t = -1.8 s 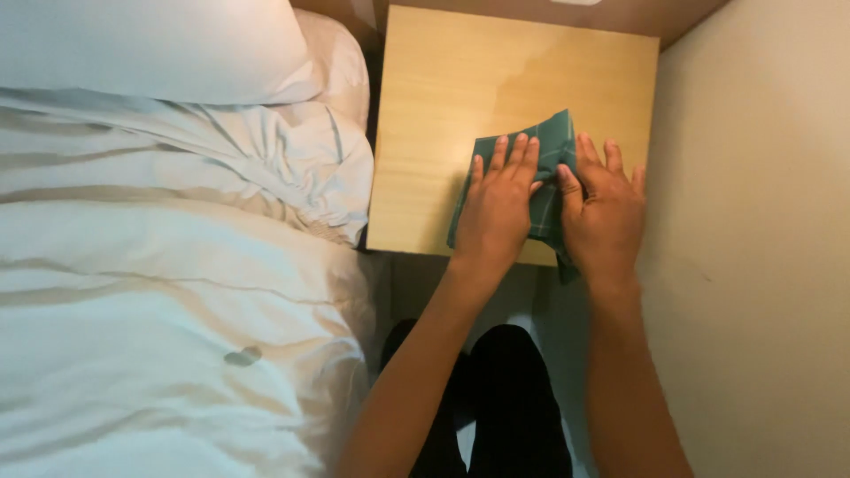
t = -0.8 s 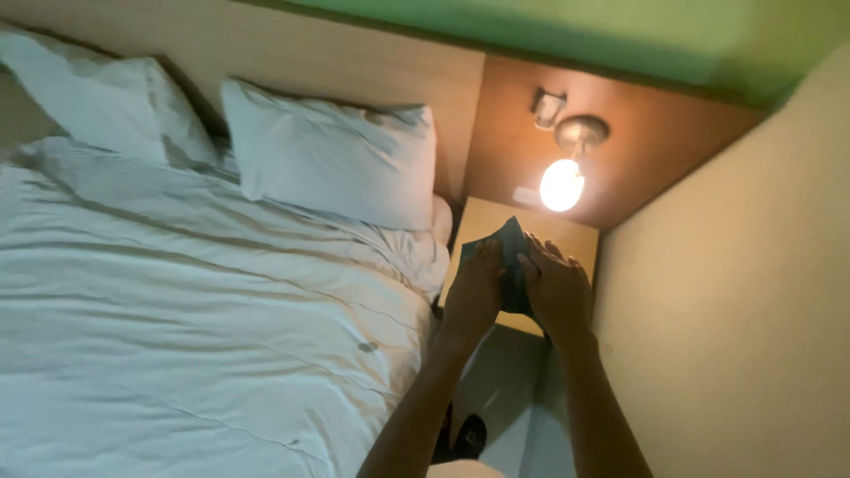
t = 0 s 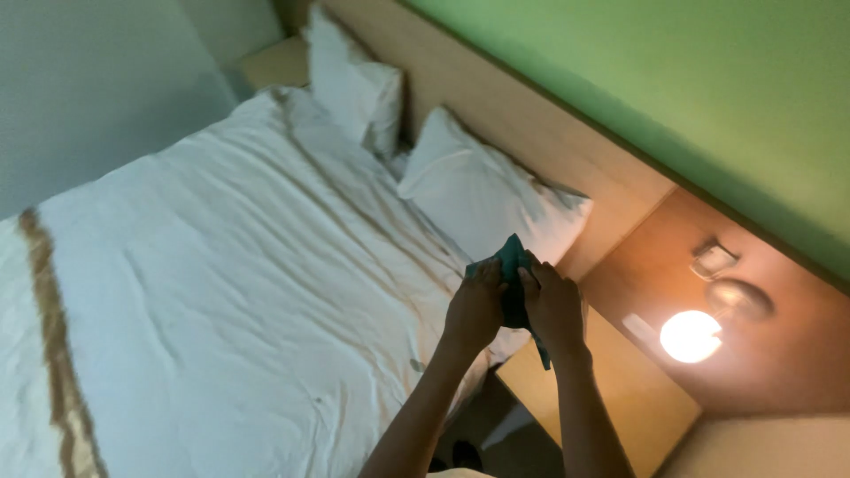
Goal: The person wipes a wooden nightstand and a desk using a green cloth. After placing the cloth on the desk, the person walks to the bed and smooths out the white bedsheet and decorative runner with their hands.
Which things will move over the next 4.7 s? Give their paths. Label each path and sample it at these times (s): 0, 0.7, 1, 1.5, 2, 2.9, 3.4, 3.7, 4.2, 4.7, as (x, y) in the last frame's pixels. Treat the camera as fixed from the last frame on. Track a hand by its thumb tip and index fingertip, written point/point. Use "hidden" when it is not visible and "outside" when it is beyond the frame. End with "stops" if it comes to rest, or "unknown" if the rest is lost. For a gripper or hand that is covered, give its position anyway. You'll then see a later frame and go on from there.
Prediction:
green checked cloth: (513, 283) (316, 349) (214, 430) outside outside outside outside outside outside hidden
left hand: (503, 288)/(500, 268) (312, 360)/(292, 341) (205, 443)/(182, 429) outside outside outside outside outside outside unknown
right hand: (522, 270)/(525, 256) (311, 334)/(310, 315) (199, 420)/(196, 394) outside outside outside outside outside unknown

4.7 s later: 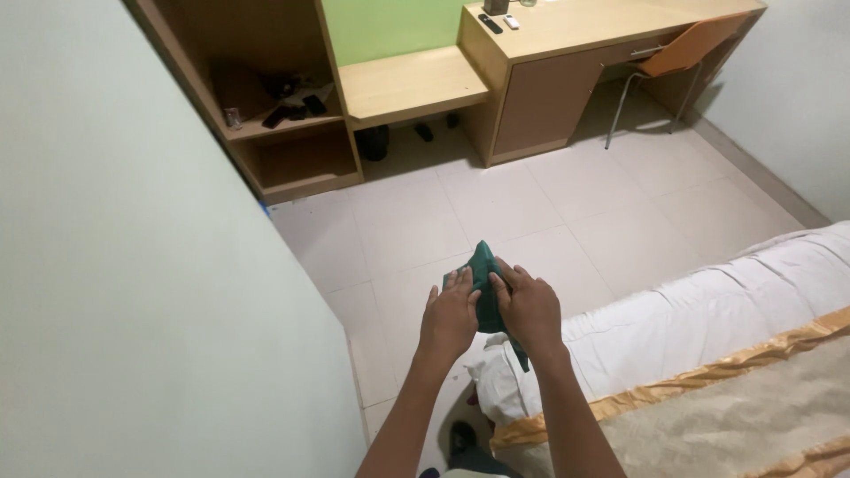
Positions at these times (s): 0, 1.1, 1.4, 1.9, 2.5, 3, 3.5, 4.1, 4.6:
green checked cloth: (485, 288) (550, 171) (556, 157) (565, 115) (521, 66) (528, 38) (512, 13) outside outside
left hand: (474, 290)/(467, 269) (541, 172)/(546, 161) (547, 155)/(554, 145) (557, 115)/(561, 108) (514, 66)/(514, 61) (523, 40)/(523, 38) (507, 19)/(503, 16) (451, 3)/(444, 1) outside
right hand: (494, 277)/(494, 257) (562, 159)/(570, 156) (568, 144)/(578, 145) (576, 103)/(582, 104) (529, 53)/(532, 51) (536, 23)/(541, 23) outside outside outside

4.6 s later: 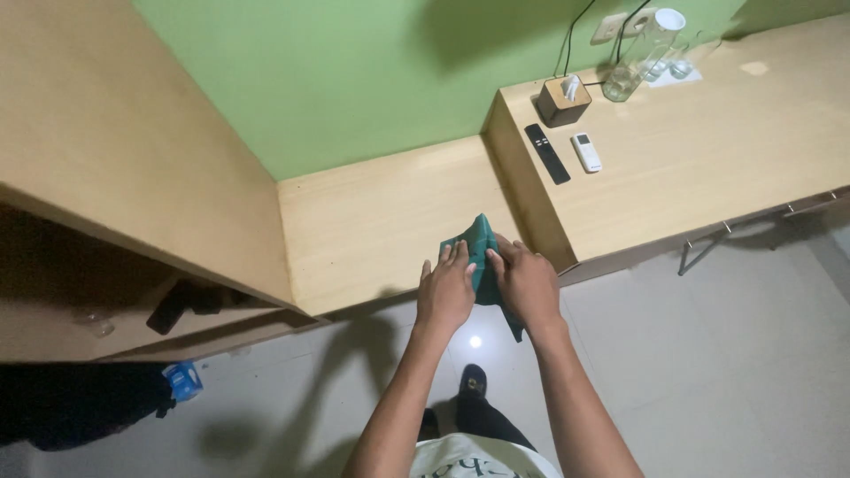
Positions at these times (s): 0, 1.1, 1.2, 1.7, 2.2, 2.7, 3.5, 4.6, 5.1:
green checked cloth: (482, 263) (396, 153) (388, 148) (374, 151) (383, 177) (382, 189) (393, 205) (387, 190) (384, 187)
left hand: (472, 266)/(461, 242) (393, 163)/(383, 152) (385, 161)/(377, 151) (377, 168)/(367, 158) (388, 196)/(378, 187) (388, 211)/(379, 203) (385, 223)/(382, 210) (379, 205)/(367, 187) (374, 192)/(367, 187)
right hand: (490, 252)/(492, 236) (400, 141)/(402, 134) (391, 136)/(393, 128) (379, 143)/(380, 133) (388, 172)/(388, 163) (393, 186)/(393, 179) (402, 211)/(406, 199) (398, 198)/(398, 179) (393, 185)/(395, 180)

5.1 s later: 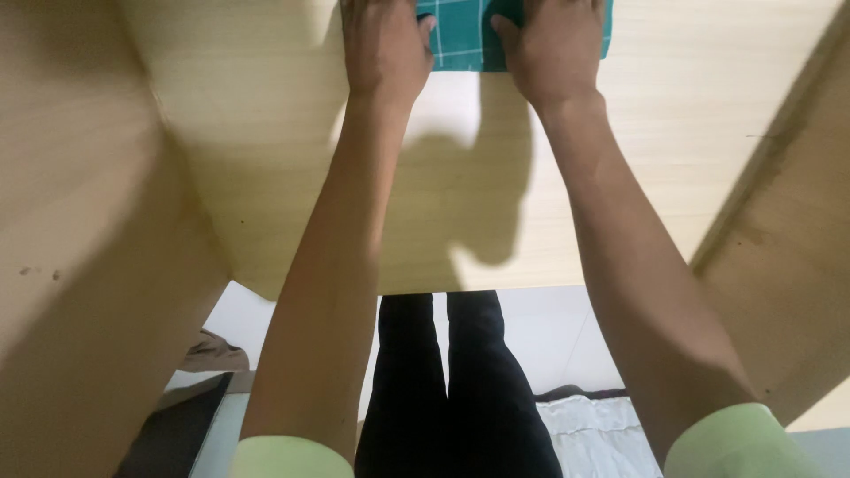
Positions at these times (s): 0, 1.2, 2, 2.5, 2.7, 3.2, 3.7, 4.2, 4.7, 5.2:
green checked cloth: (474, 27) outside stops
left hand: (435, 20)/outside (464, 232)/(451, 174) outside outside outside outside outside outside outside outside
right hand: (502, 21)/(516, 2) (573, 245)/(595, 195) outside outside outside outside outside outside outside outside

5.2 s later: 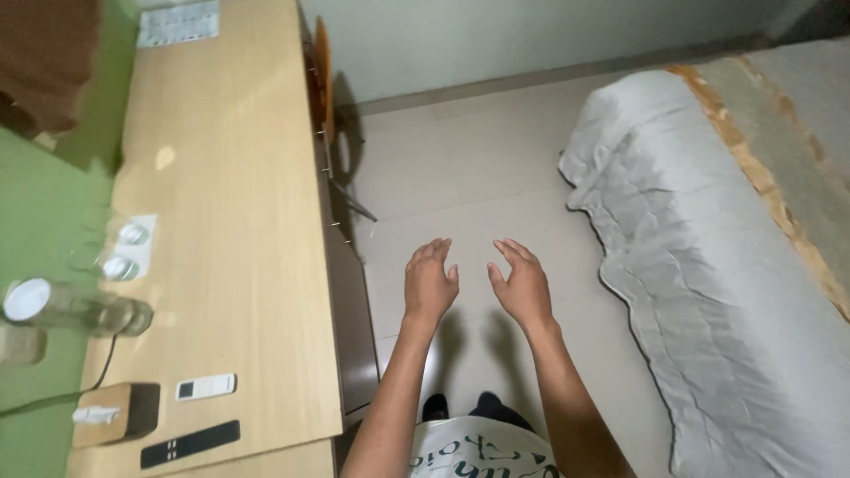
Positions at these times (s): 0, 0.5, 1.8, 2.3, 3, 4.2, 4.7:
left hand: (454, 269)/(446, 239) (391, 251)/(371, 230) (315, 245)/(291, 229) (381, 158)/(365, 140) (471, 81)/(471, 61) (508, 38)/(507, 20) outside
right hand: (492, 266)/(498, 241) (421, 229)/(416, 206) (339, 207)/(329, 186) (414, 129)/(410, 110) (510, 82)/(519, 66) (542, 37)/(553, 22) outside

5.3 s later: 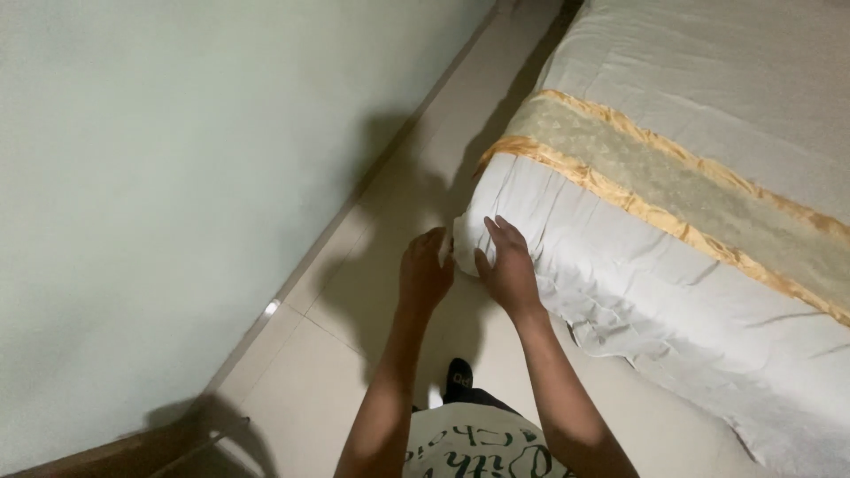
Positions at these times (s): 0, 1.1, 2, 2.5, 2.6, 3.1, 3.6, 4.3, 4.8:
left hand: (450, 256)/(443, 229) (392, 134)/(386, 109) (457, 59)/(458, 33) (444, 16)/outside outside outside outside outside outside
right hand: (478, 253)/(486, 219) (407, 130)/(415, 97) (479, 46)/(490, 19) (464, 10)/outside outside outside outside outside outside

